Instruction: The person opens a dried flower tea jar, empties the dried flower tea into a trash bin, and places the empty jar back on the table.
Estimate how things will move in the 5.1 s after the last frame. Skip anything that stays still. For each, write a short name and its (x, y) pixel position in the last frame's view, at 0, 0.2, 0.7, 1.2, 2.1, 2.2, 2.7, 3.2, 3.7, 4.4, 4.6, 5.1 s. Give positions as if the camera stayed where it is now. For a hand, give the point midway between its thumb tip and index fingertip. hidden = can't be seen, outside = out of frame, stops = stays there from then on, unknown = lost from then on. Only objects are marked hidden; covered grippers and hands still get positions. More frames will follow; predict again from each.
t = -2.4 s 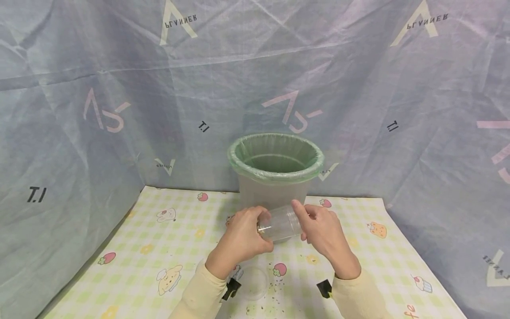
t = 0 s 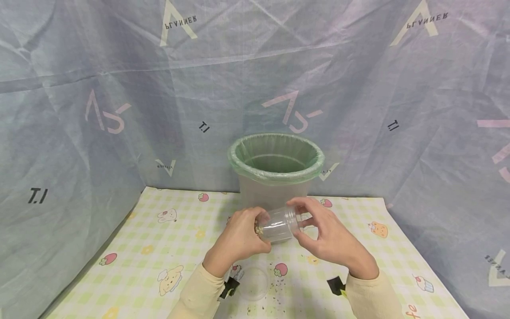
right hand: (292, 218) (292, 219) (296, 221) (297, 223) (293, 210) (294, 207) (294, 207) (295, 212) (293, 216) stops

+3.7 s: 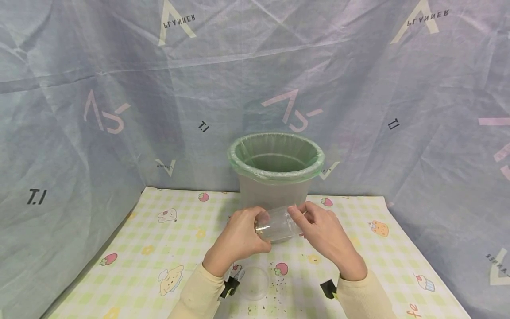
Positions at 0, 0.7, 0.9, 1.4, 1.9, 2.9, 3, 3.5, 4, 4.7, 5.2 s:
clear plastic tea jar: (277, 224) (275, 224) (275, 223) (275, 223) (276, 223) (272, 219) (273, 219) (271, 218) stops
clear plastic jar lid: (301, 219) (299, 218) (298, 217) (297, 216) (299, 219) (325, 236) (327, 243) (327, 269) (324, 282) (323, 286) (327, 288)
right hand: (293, 215) (291, 213) (291, 212) (290, 214) (295, 218) (321, 238) (322, 244) (325, 271) (322, 288) (319, 289) (320, 251)

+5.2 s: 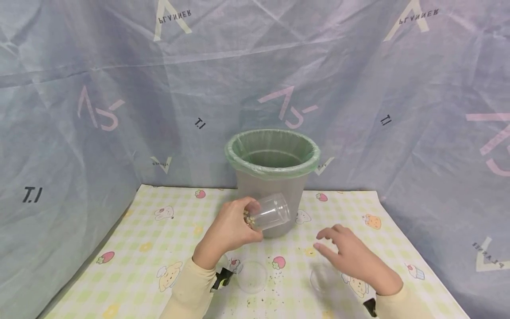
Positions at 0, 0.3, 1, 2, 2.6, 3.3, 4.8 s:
clear plastic tea jar: (267, 213) (266, 213) (263, 212) (262, 210) (258, 206) (248, 170) (243, 112)
dried flower tea: (249, 219) (248, 219) (245, 217) (243, 216) (240, 214) (228, 180) hidden
left hand: (260, 222) (259, 222) (257, 221) (255, 221) (252, 216) (242, 182) (235, 121)
right hand: (316, 244) (323, 216) (314, 176) (291, 173) stops

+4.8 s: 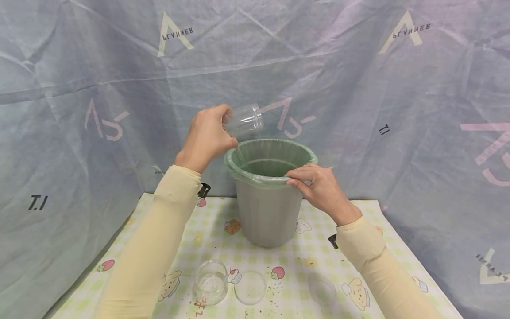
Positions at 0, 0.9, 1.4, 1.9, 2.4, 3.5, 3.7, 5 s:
clear plastic tea jar: (241, 122) (245, 130) (247, 135) (249, 137) (254, 143) (261, 154) (261, 154) (258, 131)
dried flower tea: hidden (244, 139) (249, 144) (249, 145) (252, 152) hidden hidden hidden
left hand: (233, 130) (234, 128) (237, 130) (240, 133) (246, 137) (258, 144) (258, 144) (241, 134)

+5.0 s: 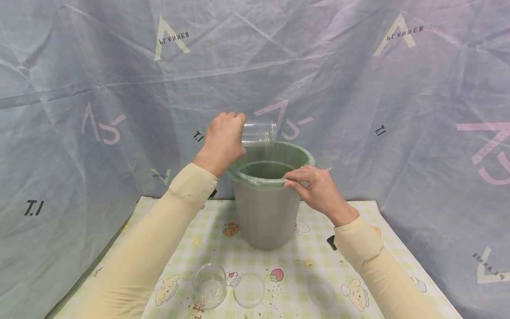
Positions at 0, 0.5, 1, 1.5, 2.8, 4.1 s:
clear plastic tea jar: (255, 134) (251, 125) (242, 119) (239, 120) (260, 209) (291, 271)
left hand: (238, 137) (237, 140) (240, 132) (244, 130) (269, 213) (296, 278)
right hand: (286, 183) (285, 183) (285, 183) (285, 182) (297, 175) (318, 179)

